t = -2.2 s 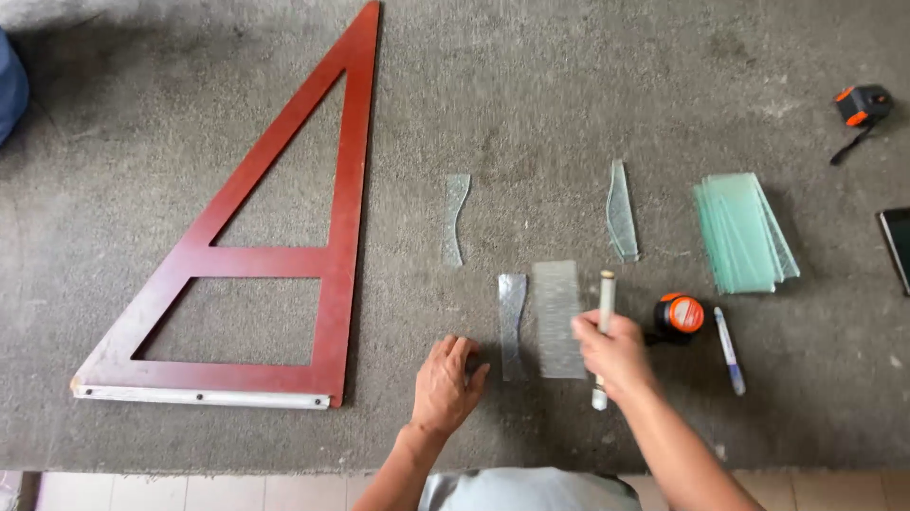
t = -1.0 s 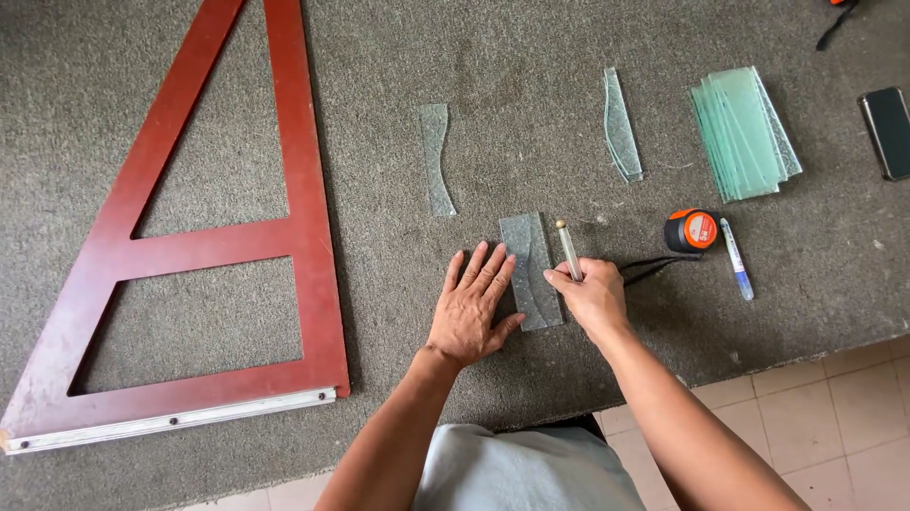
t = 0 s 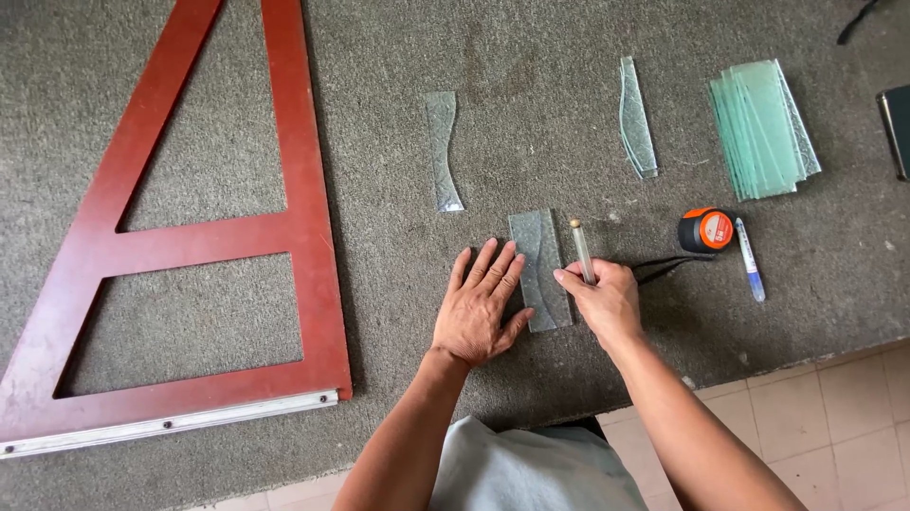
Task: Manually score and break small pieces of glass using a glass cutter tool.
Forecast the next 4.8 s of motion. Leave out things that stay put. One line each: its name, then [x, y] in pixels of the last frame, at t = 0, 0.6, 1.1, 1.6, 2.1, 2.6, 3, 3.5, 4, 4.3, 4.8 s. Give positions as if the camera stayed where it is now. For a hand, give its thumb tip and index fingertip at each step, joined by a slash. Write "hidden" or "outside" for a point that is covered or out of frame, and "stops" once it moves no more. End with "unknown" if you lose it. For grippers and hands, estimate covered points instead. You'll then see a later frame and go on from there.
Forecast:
pen-style glass cutter with brass cap: [584, 258] [579, 259] [657, 244] [618, 231] [591, 228] [593, 223] [591, 228] [585, 227] [581, 238] [580, 249] [574, 267]
rectangular textured glass sheet: [542, 270] [537, 269] [536, 261] [535, 257] [534, 254] stops
right hand: [560, 276]/[565, 284] [556, 277]/[562, 284] [644, 219]/[612, 235] [577, 219]/[580, 217] [559, 214]/[562, 215] [563, 208]/[565, 214] [562, 210]/[565, 217] [560, 209]/[561, 220] [557, 219]/[562, 232] [556, 227]/[559, 241] [551, 242]/[553, 257]

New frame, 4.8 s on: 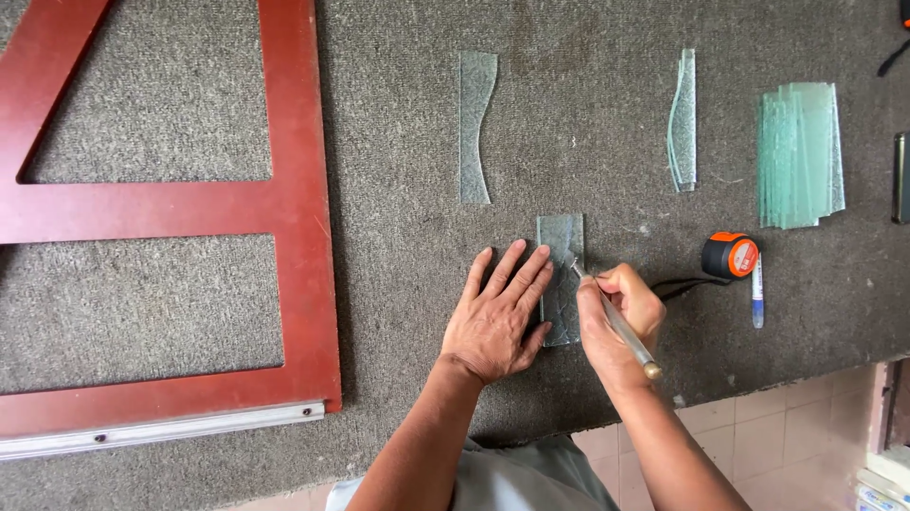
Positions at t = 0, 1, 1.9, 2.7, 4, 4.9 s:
pen-style glass cutter with brass cap: [616, 318] [619, 356] [640, 380] [645, 309] [726, 341] [725, 320]
rectangular textured glass sheet: [562, 280] [568, 280] [574, 274] [577, 267] [713, 285] [707, 258]
left hand: [544, 330]/[547, 264] [547, 328]/[554, 261] [553, 322]/[557, 255] [549, 312]/[557, 245] [721, 364]/[699, 422] [709, 324]/[711, 381]
right hand: [592, 283]/[594, 301] [589, 317]/[592, 337] [604, 351]/[622, 363] [631, 317]/[616, 301] [701, 359]/[700, 383] [703, 332]/[687, 368]

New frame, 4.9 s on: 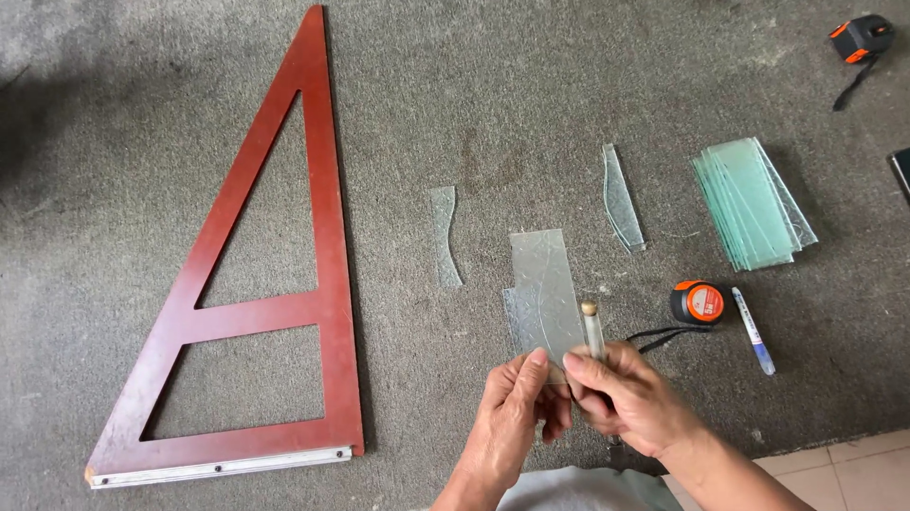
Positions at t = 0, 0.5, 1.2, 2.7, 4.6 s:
pen-style glass cutter with brass cap: [597, 352] [588, 343] [644, 224] [800, 183] outside
rectangular textured glass sheet: [752, 200] [752, 200] [752, 200] [746, 193] [566, 375]
concave curved glass piece: hidden [496, 261] [444, 225] [471, 234] [471, 234]
convex curved glass piece: hidden [560, 284] [622, 206] [642, 196] [642, 196]
left hand: [538, 350]/[565, 397] [507, 319]/[538, 355] [449, 267]/[448, 303] [467, 326]/[446, 305] [534, 374]/[522, 372]
right hand: [577, 363]/[577, 396] [567, 338]/[567, 366] [632, 237]/[646, 261] [760, 212]/[799, 206] [795, 505]/[758, 510]

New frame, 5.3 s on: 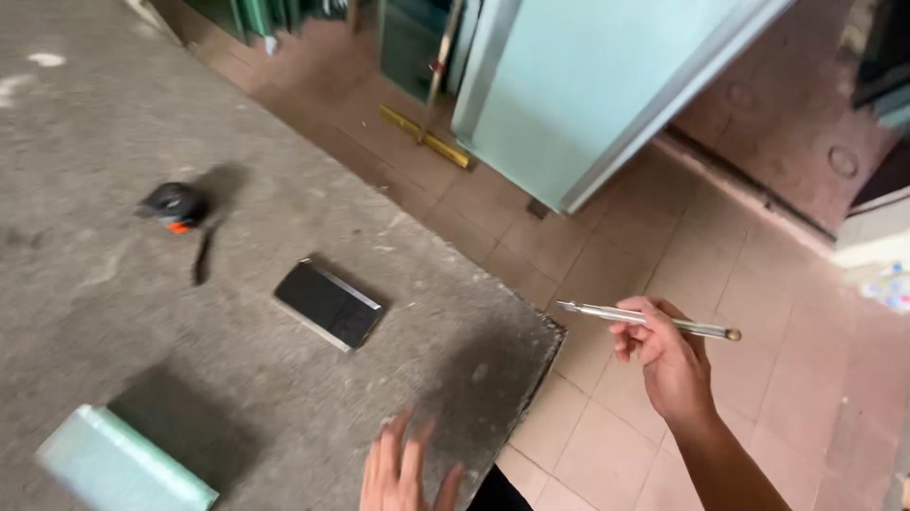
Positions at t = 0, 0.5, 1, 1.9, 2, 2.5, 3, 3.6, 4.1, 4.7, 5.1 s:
pen-style glass cutter with brass cap: [650, 319] [627, 302] [587, 330] outside outside outside outside outside outside outside outside
left hand: [457, 474]/[432, 432] [560, 272]/[540, 273] [601, 288]/[580, 275] unknown
right hand: [649, 319]/[625, 313] [633, 297]/[614, 300] [576, 330]/[569, 338] unknown

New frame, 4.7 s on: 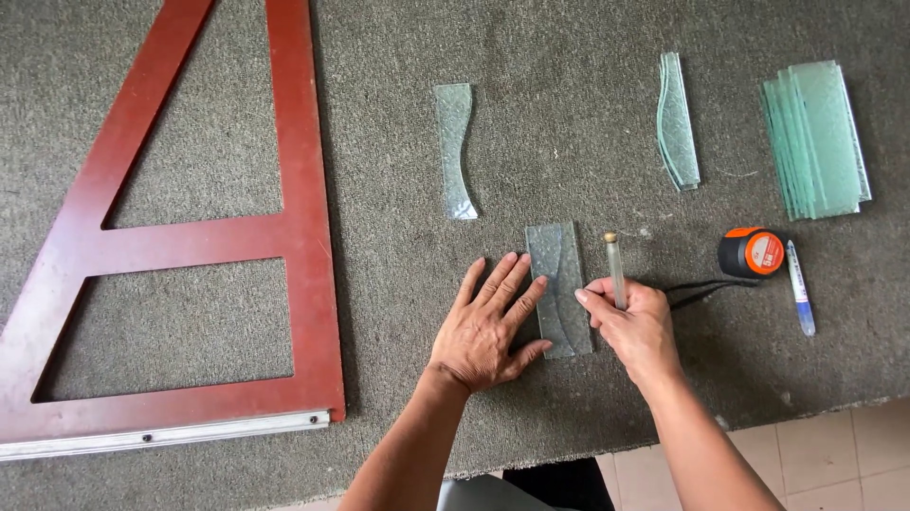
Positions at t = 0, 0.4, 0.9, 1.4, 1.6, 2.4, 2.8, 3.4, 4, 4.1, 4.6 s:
pen-style glass cutter with brass cap: [617, 277] [622, 276] [619, 275] [704, 280] [704, 259] [643, 257] [634, 262] [632, 259] [631, 258] [631, 261] [626, 266]
rectangular textured glass sheet: [559, 291] [562, 292] [562, 288] [568, 283] [566, 285] [572, 280] stops
left hand: [552, 346]/[545, 278] [552, 347]/[547, 276] [548, 343]/[546, 275] [552, 338]/[546, 269] stops
right hand: [583, 300]/[584, 304] [584, 299]/[586, 302] [585, 293]/[588, 297] [682, 254]/[647, 265] [672, 240]/[648, 237] [599, 238]/[600, 230] [587, 235]/[594, 234] [593, 234]/[598, 241] [592, 232]/[596, 243] [592, 233]/[596, 246] [592, 236]/[596, 253]

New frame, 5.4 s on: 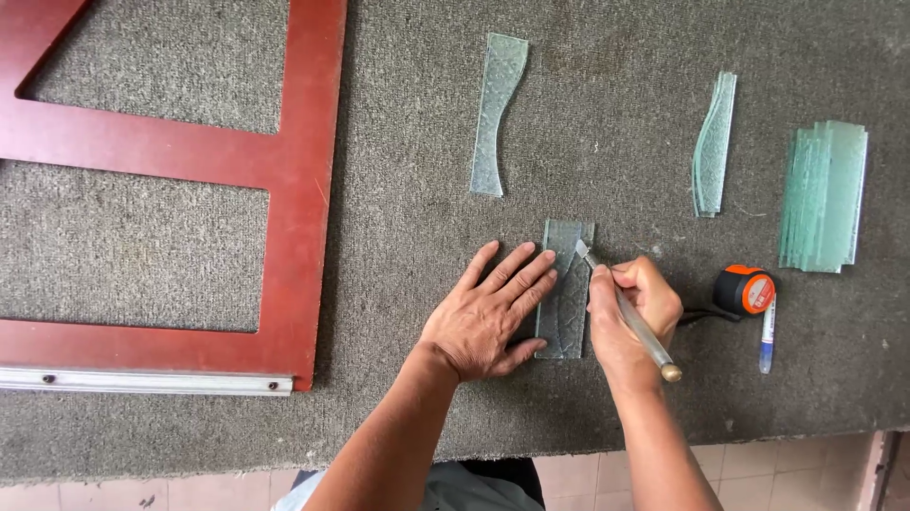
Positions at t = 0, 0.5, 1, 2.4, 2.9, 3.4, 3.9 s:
pen-style glass cutter with brass cap: [627, 311] [618, 327] [614, 346] [629, 405] [693, 369] [564, 315] [650, 373]
rectangular textured glass sheet: [566, 290] [564, 289] [565, 283] [566, 278] [570, 271] [559, 280] [618, 321]
left hand: [539, 345]/[552, 269] [538, 343]/[554, 268] [538, 339]/[553, 263] [537, 330]/[552, 256] [538, 320]/[546, 244] [532, 348]/[523, 333] [606, 386]/[596, 419]
right hand: [605, 275]/[601, 292] [597, 289]/[592, 309] [589, 302]/[584, 323] [592, 365]/[608, 382] [644, 366]/[635, 358] [556, 343]/[567, 320] [607, 399]/[610, 401]

